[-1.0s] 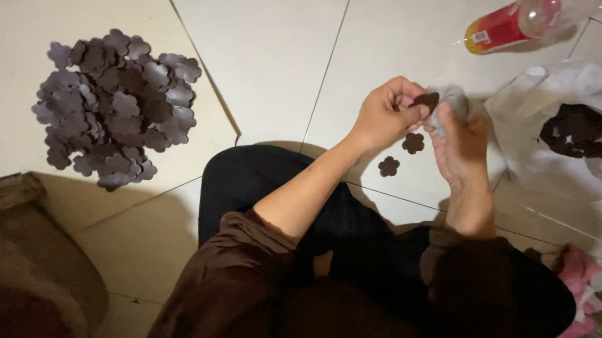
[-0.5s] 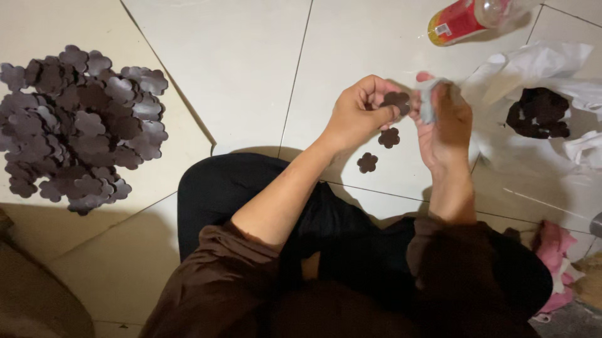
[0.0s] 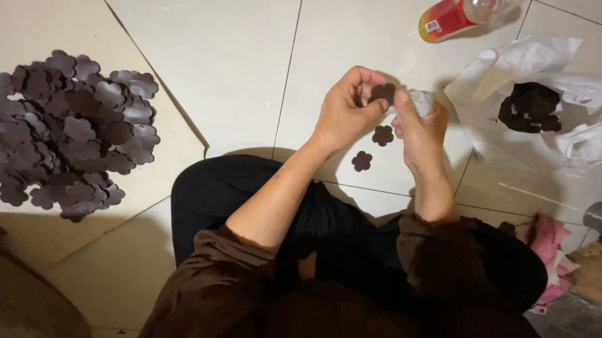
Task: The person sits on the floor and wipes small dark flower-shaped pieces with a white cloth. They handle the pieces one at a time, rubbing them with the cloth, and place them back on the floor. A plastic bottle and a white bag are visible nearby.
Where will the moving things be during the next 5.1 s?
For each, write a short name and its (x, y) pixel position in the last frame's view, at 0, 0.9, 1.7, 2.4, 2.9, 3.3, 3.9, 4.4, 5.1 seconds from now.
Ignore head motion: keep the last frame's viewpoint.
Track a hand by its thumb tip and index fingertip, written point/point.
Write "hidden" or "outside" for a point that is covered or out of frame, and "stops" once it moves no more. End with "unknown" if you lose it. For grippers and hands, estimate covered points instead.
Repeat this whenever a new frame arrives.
dark brown flower-shaped piece: (382, 95) (379, 92) (370, 93) (375, 99) hidden hidden hidden hidden hidden
small white cloth: (420, 102) (402, 93) (386, 102) (393, 105) (394, 107) (397, 108) (397, 109) (398, 110) (408, 109)
left hand: (385, 102)/(382, 83) (377, 105)/(380, 71) (369, 101)/(374, 86) (375, 117)/(390, 96) (374, 93)/(392, 100) (373, 87)/(399, 101) (381, 92)/(400, 99) (374, 85)/(404, 99) (387, 89)/(402, 123)
right hand: (401, 93)/(397, 102) (427, 90)/(407, 78) (392, 99)/(390, 80) (390, 107)/(391, 86) (382, 98)/(381, 91) (384, 101)/(387, 96) (388, 99)/(386, 97) (385, 101)/(386, 96) (400, 91)/(400, 101)

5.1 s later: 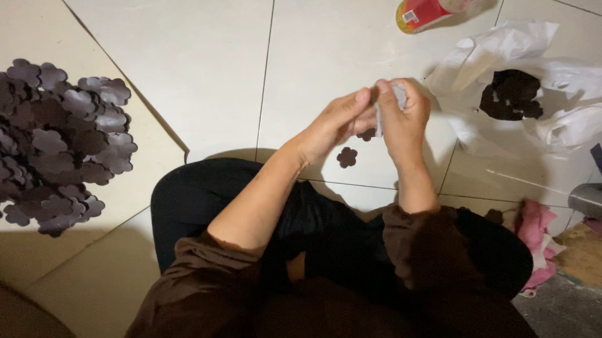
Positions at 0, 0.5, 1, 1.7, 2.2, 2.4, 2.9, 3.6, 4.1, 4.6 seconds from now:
dark brown flower-shaped piece: hidden hidden hidden (339, 90) (350, 91) (349, 91) (357, 99) (343, 94) (332, 91) hidden
small white cloth: (391, 101) (388, 99) (373, 102) (358, 89) (372, 82) (387, 76) (377, 88) (365, 92) (363, 92) (353, 85)
left hand: (368, 82)/(386, 115) (365, 102)/(386, 101) (378, 119)/(384, 103) (361, 86)/(345, 94) (347, 90)/(351, 80) (347, 91)/(350, 79) (351, 98)/(356, 94) (365, 93)/(364, 86) (357, 92)/(355, 81) (349, 88)/(355, 75)
right hand: (382, 83)/(383, 93) (383, 78)/(380, 85) (392, 81)/(379, 58) (358, 105)/(356, 91) (378, 92)/(384, 83) (390, 88)/(385, 75) (391, 84)/(383, 88) (363, 95)/(372, 82) (369, 91)/(371, 82) (362, 100)/(364, 89)

